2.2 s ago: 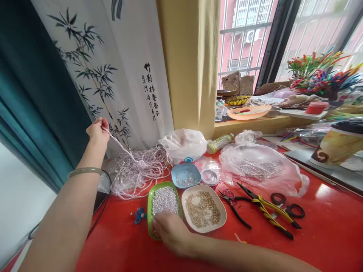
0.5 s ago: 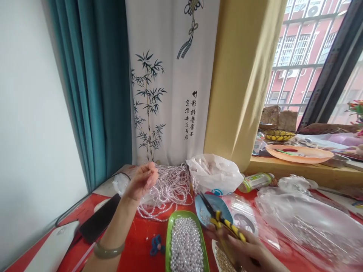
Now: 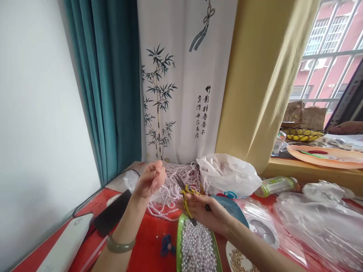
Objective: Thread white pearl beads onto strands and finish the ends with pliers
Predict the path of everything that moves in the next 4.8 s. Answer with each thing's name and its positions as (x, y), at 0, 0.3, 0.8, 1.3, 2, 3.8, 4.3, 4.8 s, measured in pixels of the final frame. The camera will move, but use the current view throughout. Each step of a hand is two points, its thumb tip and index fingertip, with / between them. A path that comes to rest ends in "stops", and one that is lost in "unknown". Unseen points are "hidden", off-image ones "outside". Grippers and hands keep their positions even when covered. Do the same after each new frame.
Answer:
yellow and black pliers: (187, 196) (183, 197) (178, 186) (184, 183) (190, 185) (185, 196) outside outside
white pearl bead strand: (162, 193) (160, 195) (160, 195) (150, 195) (156, 186) (175, 201) (181, 196) (182, 199)
left hand: (159, 171)/(157, 174) (156, 171)/(154, 173) (154, 177)/(152, 180) (126, 191)/(128, 192) (157, 157)/(156, 158) (185, 171)/(183, 173) (178, 168)/(176, 171) (179, 169)/(177, 172)
right hand: (196, 195)/(190, 198) (195, 197)/(189, 200) (188, 187)/(185, 189) (190, 188)/(188, 189) (189, 197)/(190, 180) (195, 214)/(183, 200) unknown

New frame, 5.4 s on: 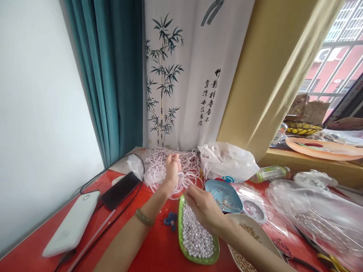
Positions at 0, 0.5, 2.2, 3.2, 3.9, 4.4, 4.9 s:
white pearl bead strand: (183, 179) (189, 181) (187, 179) (194, 177) (198, 184) (203, 191) (204, 188)
left hand: (180, 155)/(178, 158) (187, 159)/(186, 162) (183, 158)/(182, 161) (198, 169)/(196, 171) (195, 174)/(195, 176) (207, 182)/(208, 183) (205, 177)/(205, 179)
right hand: (187, 194)/(189, 205) (230, 184)/(229, 194) (283, 96)/(279, 98) (195, 175)/(201, 187) (199, 193)/(205, 211) (204, 195)/(198, 202) (207, 198)/(209, 207)

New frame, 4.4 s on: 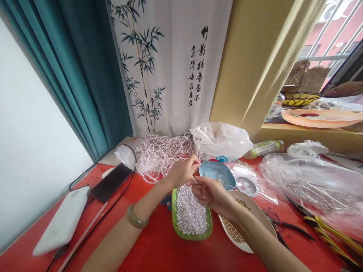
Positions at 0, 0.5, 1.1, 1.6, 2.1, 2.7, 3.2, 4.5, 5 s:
white pearl bead strand: (194, 174) (195, 171) (196, 170) (201, 174) (200, 173) (200, 170) (197, 169) (197, 167) (195, 171)
right hand: (194, 178)/(189, 185) (197, 181)/(199, 189) (197, 177)/(199, 189) (201, 180)/(203, 188) (201, 180)/(205, 188) (199, 170)/(206, 186) (198, 169)/(205, 186) (196, 167)/(199, 185) (193, 172)/(193, 187)

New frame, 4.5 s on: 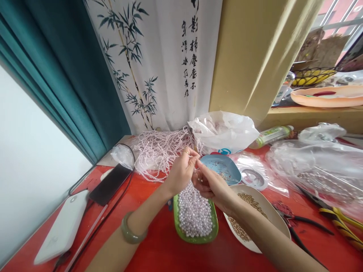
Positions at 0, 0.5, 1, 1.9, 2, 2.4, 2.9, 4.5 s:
white pearl bead strand: (196, 164) (194, 169) (192, 169) (183, 163) (184, 163) (186, 163) (190, 165) (190, 166)
left hand: (198, 156)/(197, 159) (196, 156)/(195, 159) (194, 156)/(192, 158) (182, 148)/(181, 151) (182, 148)/(181, 151) (185, 150)/(184, 153) (188, 154)/(187, 157) (188, 155)/(189, 156)
right hand: (194, 165)/(199, 184) (191, 170)/(192, 187) (193, 175)/(196, 185) (193, 182)/(189, 189) (192, 181)/(185, 186) (192, 173)/(185, 175) (198, 166)/(195, 178) (188, 179)/(183, 183)

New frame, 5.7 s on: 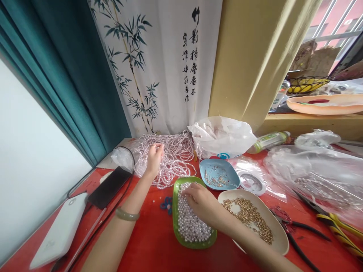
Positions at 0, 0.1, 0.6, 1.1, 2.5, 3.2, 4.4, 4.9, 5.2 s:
white pearl bead strand: (168, 166) (171, 166) (192, 167) (193, 166) (168, 166) hidden (173, 157) (172, 158) (174, 159)
left hand: (164, 145)/(163, 148) (168, 146)/(167, 149) (209, 178)/(209, 178) (206, 173)/(205, 177) (154, 150)/(155, 151) unknown
right hand: (189, 195)/(182, 200) (189, 194)/(180, 197) (191, 180)/(187, 186) (190, 183)/(190, 186) (193, 181)/(194, 189) (120, 181)/(110, 178) (123, 181)/(115, 172) (125, 175)/(114, 172) (123, 167)/(119, 161)

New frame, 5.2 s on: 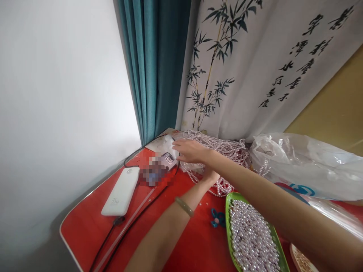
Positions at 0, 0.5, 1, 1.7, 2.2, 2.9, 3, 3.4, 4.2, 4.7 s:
white pearl bead strand: (233, 170) (243, 176) (258, 192) (273, 183) (284, 185) (275, 180) (279, 183) (313, 180) (273, 173) (261, 184)
right hand: (177, 159)/(174, 151) (260, 182)/(252, 171) (265, 196)/(258, 188) (308, 186)/(298, 177) (330, 188)/(316, 175) (355, 190)/(341, 177) outside outside (318, 204)/(302, 189) (283, 223)/(267, 218)

